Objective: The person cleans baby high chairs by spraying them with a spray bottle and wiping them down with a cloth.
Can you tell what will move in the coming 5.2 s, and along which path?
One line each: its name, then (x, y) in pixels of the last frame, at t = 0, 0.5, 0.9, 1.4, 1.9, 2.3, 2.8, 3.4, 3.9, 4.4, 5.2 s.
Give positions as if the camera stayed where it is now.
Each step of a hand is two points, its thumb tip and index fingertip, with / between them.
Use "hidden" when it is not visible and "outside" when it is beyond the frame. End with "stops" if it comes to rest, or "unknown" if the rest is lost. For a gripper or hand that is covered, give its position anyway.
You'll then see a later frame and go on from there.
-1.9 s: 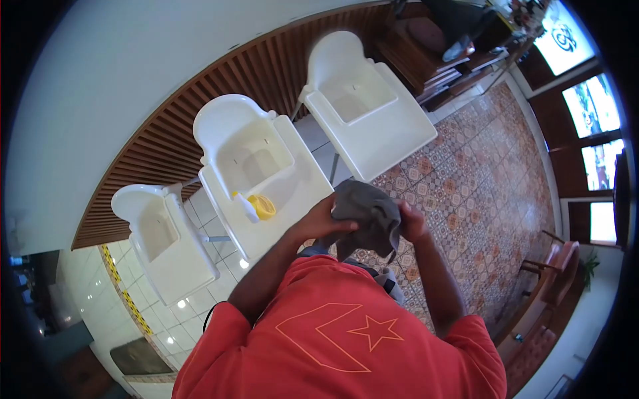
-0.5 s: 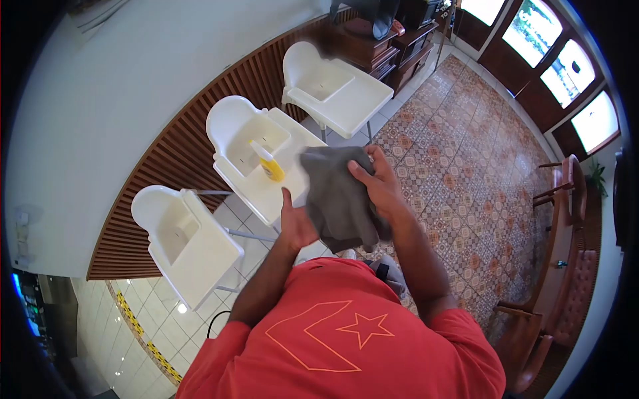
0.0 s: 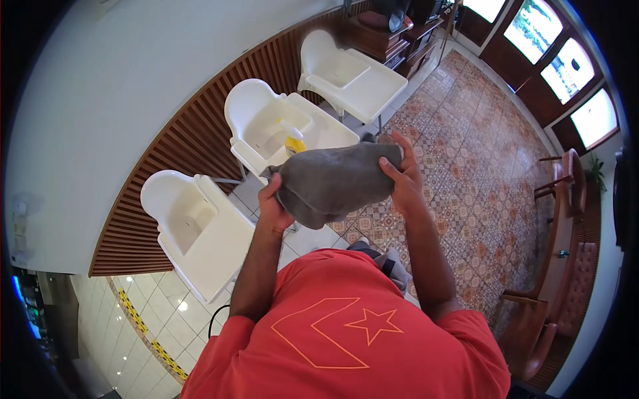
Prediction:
gray cleaning cloth: (332, 184) (324, 195) (325, 201) (309, 197) (339, 186) (328, 188) (348, 203) (409, 185) (372, 199) (414, 178) (351, 175)
left hand: (271, 172)/(302, 162) (269, 185)/(303, 184) (299, 193)/(303, 190) (315, 195)/(322, 203) (249, 168)/(264, 165) (248, 165)/(262, 157) (224, 218)/(267, 192) (384, 212)/(385, 159) (363, 167)/(369, 169) (306, 145)/(353, 165) (260, 154)/(286, 155)
right hand: (383, 159)/(392, 135) (365, 183)/(368, 165) (359, 198)/(369, 179) (320, 213)/(330, 208) (430, 177)/(416, 175) (428, 191)/(414, 184) (464, 183)/(445, 169) (429, 155)/(405, 163) (425, 169)/(419, 172) (492, 114)/(461, 109) (452, 163)/(439, 158)

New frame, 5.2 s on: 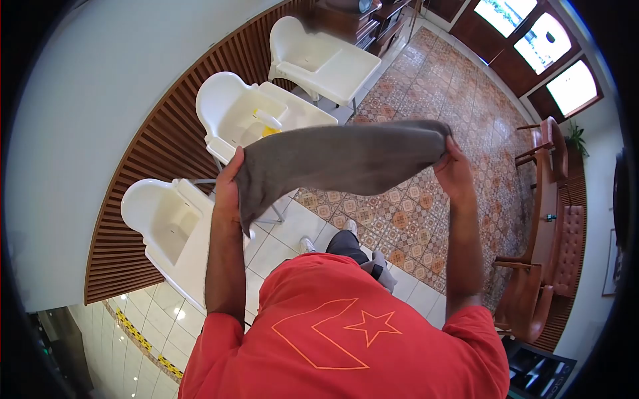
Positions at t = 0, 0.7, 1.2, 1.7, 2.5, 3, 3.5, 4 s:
gray cleaning cloth: (341, 160) (331, 161) (347, 163) (351, 149) (342, 141) (337, 164) (316, 177) (340, 167)
left hand: (242, 149)/(270, 147) (242, 149)/(268, 142) (259, 152)/(261, 141) (261, 160)/(258, 136) (246, 158)/(235, 150) (243, 143)/(263, 141) (302, 168)/(302, 160) (300, 187)/(291, 156)
right hand: (441, 139)/(427, 134) (433, 144)/(421, 137) (442, 130)/(445, 118) (441, 121)/(444, 104) (448, 114)/(451, 105) (424, 116)/(419, 119) (348, 176)/(344, 155) (362, 166)/(366, 145)

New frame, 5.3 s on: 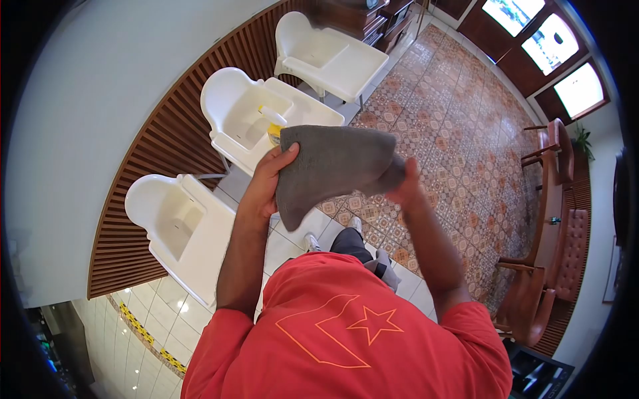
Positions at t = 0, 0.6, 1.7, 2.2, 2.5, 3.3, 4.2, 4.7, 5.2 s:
gray cleaning cloth: (334, 165) (347, 178) (325, 195) (310, 116) (311, 123) (292, 118) (292, 114) (289, 98) (299, 105)
yellow spray bottle with white trigger: (275, 127) (275, 127) (275, 127) (259, 64) (256, 49) (253, 123) (249, 136) (250, 142) (253, 144)
left hand: (296, 148)/(309, 145) (317, 195)/(308, 160) (294, 184)/(298, 180) (295, 133)/(267, 115) (281, 131)/(274, 123) (280, 183)/(274, 175) (282, 191)/(279, 179) (281, 193)/(278, 184) (283, 196)/(279, 185)
right hand: (413, 162)/(368, 143) (377, 203)/(375, 173) (348, 180)/(336, 183) (308, 144)/(313, 123) (296, 138)/(302, 113) (283, 130)/(281, 112) (283, 122)/(278, 111) (282, 110)/(277, 89) (297, 110)/(290, 96)

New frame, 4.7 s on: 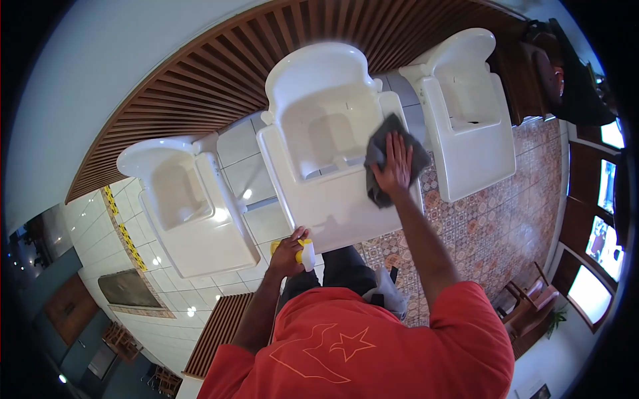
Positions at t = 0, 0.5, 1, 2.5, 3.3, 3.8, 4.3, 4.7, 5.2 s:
gray cleaning cloth: (394, 160) (396, 178) (390, 127) (398, 158) (298, 194) (282, 179) (274, 170) (271, 160) (269, 157)
yellow spray bottle with white trigger: (303, 254) (304, 254) (304, 254) (307, 255) (294, 266) (286, 266) stops
left hand: (304, 261)/(307, 249) (303, 261)/(306, 245) (303, 261)/(306, 246) (303, 259)/(305, 244) (298, 272)/(306, 254) (293, 272)/(301, 258) (288, 271)/(299, 258) stops
right hand: (373, 162)/(390, 134) (389, 180)/(396, 155) (376, 132)/(387, 105) (388, 164)/(397, 140) (289, 205)/(281, 179) (278, 190)/(274, 163) (266, 174)/(267, 148) (265, 168)/(266, 142) (258, 160)/(262, 136)

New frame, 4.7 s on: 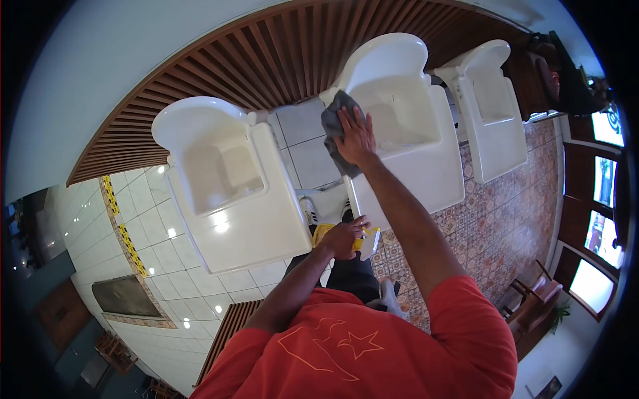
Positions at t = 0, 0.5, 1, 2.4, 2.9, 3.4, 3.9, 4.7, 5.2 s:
gray cleaning cloth: (344, 132) (342, 129) (356, 167) (371, 213) (442, 185) (439, 170) (453, 193) (407, 209) (361, 249)
yellow spray bottle with white trigger: (357, 240) (358, 241) (358, 243) (320, 252) (361, 231) (369, 236) (366, 234) (367, 233) (343, 269)
left hand: (353, 251)/(360, 239) (353, 251)/(359, 240) (352, 253)/(361, 239) (330, 267)/(332, 256) (362, 245)/(376, 223) (370, 248)/(375, 236) (367, 246)/(370, 234) (368, 250)/(371, 233) (341, 284)/(347, 271)
right hand: (337, 140)/(341, 114) (330, 132)/(336, 108) (343, 191)/(338, 158) (361, 230)/(357, 207) (432, 175)/(453, 166) (424, 164)/(441, 149) (447, 193)/(470, 189) (422, 201)/(432, 212) (358, 253)/(360, 248)

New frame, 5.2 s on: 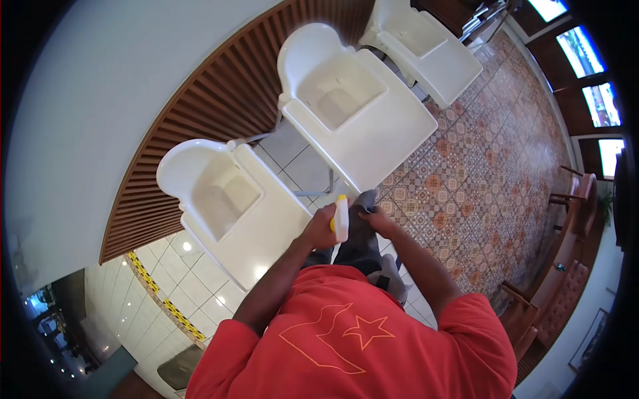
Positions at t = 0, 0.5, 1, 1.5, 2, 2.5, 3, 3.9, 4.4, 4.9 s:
gray cleaning cloth: (363, 209) (373, 220) (366, 220) (275, 238) (255, 243) (279, 233) (208, 239) (211, 297) (219, 296) (249, 270)
yellow spray bottle with white trigger: (339, 220) (288, 282) (298, 319) (256, 332) (184, 320) (170, 316) (173, 318) (196, 306) (231, 337) (283, 322)
left hand: (345, 235)/(344, 221) (303, 294)/(298, 283) (315, 323)/(307, 316) (276, 336)/(266, 329) (196, 327)/(191, 318) (180, 324)/(176, 316) (182, 327)/(178, 319) (208, 315)/(187, 284) (227, 318)/(206, 278) (233, 273)/(219, 265)
right hand: (359, 212)/(362, 209) (422, 204)/(365, 195) (397, 203)/(361, 202) (281, 260)/(275, 222) (235, 255)/(236, 235) (251, 239)/(256, 223) (193, 250)/(191, 232) (190, 319)/(194, 288) (232, 334)/(233, 321) (275, 311)/(279, 300)

